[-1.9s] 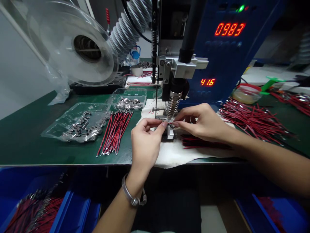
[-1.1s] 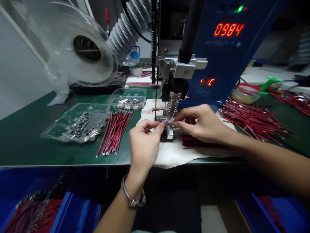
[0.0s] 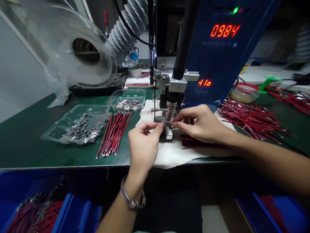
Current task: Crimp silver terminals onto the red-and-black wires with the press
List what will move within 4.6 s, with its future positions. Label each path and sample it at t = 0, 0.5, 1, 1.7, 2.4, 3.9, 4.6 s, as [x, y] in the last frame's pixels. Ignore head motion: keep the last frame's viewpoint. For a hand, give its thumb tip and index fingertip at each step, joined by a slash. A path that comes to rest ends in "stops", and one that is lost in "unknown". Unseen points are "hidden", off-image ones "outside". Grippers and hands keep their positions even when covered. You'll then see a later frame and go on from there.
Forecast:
left hand: [165, 123]/[162, 126] [165, 123]/[163, 126] [166, 123]/[162, 126] [164, 125]/[162, 127] [163, 124]/[162, 126] [163, 125]/[162, 127] [166, 133]/[166, 134]
right hand: [176, 124]/[174, 126] [176, 124]/[174, 126] [175, 125]/[173, 126] [177, 127]/[174, 127] [178, 126]/[174, 127] [178, 127]/[174, 128] [181, 130]/[177, 130]

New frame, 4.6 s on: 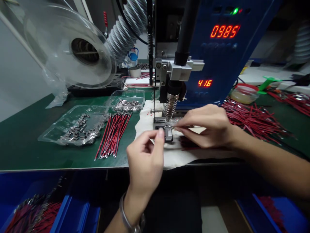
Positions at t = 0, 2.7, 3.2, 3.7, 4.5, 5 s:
right hand: [181, 132]/[176, 131] [190, 139]/[187, 143] [183, 134]/[179, 137] [182, 126]/[178, 128] [183, 128]/[180, 129] [186, 129]/[182, 132]

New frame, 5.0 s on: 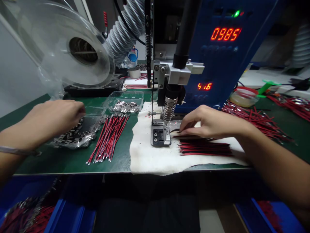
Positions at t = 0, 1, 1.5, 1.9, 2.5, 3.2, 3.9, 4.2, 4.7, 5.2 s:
red-and-black wire: [178, 131] [173, 128] stops
right hand: [185, 133]/[181, 135] [175, 131]/[172, 131] [174, 131]/[171, 131] [174, 131]/[171, 131] [174, 130]/[171, 131] stops

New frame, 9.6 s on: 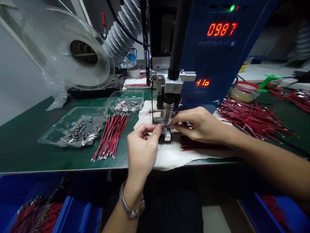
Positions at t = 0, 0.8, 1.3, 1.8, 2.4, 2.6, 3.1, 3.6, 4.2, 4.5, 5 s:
red-and-black wire: [171, 125] [172, 125] [173, 127] [172, 130] [174, 130] [173, 130] [145, 145] [125, 129] [149, 149] [158, 157] [159, 170]
silver terminal: [163, 126] [164, 127] [164, 129] [164, 134] [165, 133] [165, 134] [134, 137] [115, 120] [139, 123] [148, 132] [151, 141]
bunch of red-and-black wires with terminals: hidden hidden hidden hidden hidden hidden hidden [106, 124] [132, 143] [140, 157] [145, 169]
left hand: [162, 125]/[160, 130] [162, 126]/[160, 131] [129, 130]/[124, 131] [121, 133]/[107, 139] [117, 134]/[104, 145] [116, 135]/[104, 145] [120, 134]/[108, 144] [107, 127]/[101, 136] [135, 160]/[137, 165] [140, 169]/[142, 186] [148, 178]/[151, 183]
right hand: [174, 128]/[171, 128] [175, 127]/[171, 128] [177, 128]/[173, 131] [179, 135]/[171, 137] [181, 133]/[172, 138] [180, 132]/[172, 134] [149, 148]/[147, 153] [120, 131]/[119, 138] [123, 138]/[123, 139] [132, 148]/[129, 147] [139, 157]/[127, 166]

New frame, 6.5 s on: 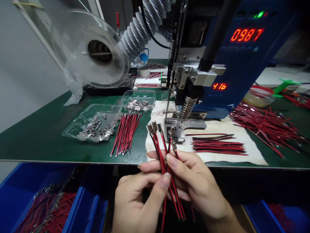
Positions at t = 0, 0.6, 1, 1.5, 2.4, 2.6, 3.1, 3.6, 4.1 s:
bunch of red-and-black wires with terminals: [168, 172] [168, 176] [169, 173] [175, 173] [176, 181] [176, 180] [174, 185] [174, 184] [181, 181]
left hand: [164, 176]/[172, 191] [164, 181]/[179, 191] [170, 179]/[175, 196] [176, 189]/[168, 192] [165, 154]/[165, 161] [165, 157]/[165, 163] [157, 145]/[161, 174] [157, 147]/[161, 174] [163, 157]/[167, 169]
right hand: [166, 155]/[146, 157] [170, 162]/[151, 159] [170, 162]/[151, 153] [169, 158]/[157, 162] [166, 162]/[163, 182] [166, 162]/[164, 182] [163, 169]/[161, 189] [164, 170]/[162, 191] [177, 169]/[184, 190]

